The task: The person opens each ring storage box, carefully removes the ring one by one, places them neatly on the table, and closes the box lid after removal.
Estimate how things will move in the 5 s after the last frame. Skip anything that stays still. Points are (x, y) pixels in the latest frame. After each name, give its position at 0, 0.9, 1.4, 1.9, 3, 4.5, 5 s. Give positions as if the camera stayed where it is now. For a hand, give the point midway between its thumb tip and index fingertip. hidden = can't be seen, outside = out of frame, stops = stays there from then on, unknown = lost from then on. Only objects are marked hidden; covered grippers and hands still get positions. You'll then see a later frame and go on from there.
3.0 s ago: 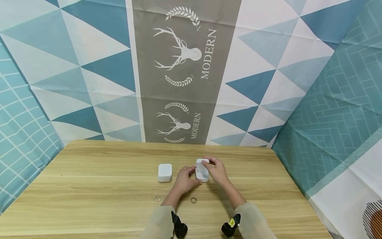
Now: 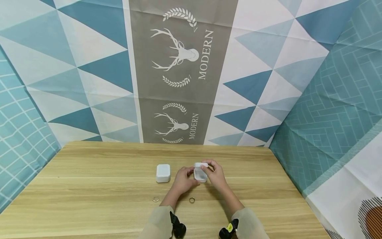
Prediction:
right hand: (198, 166) (198, 167) (198, 168) (198, 168) (198, 170) (198, 174) (199, 174)

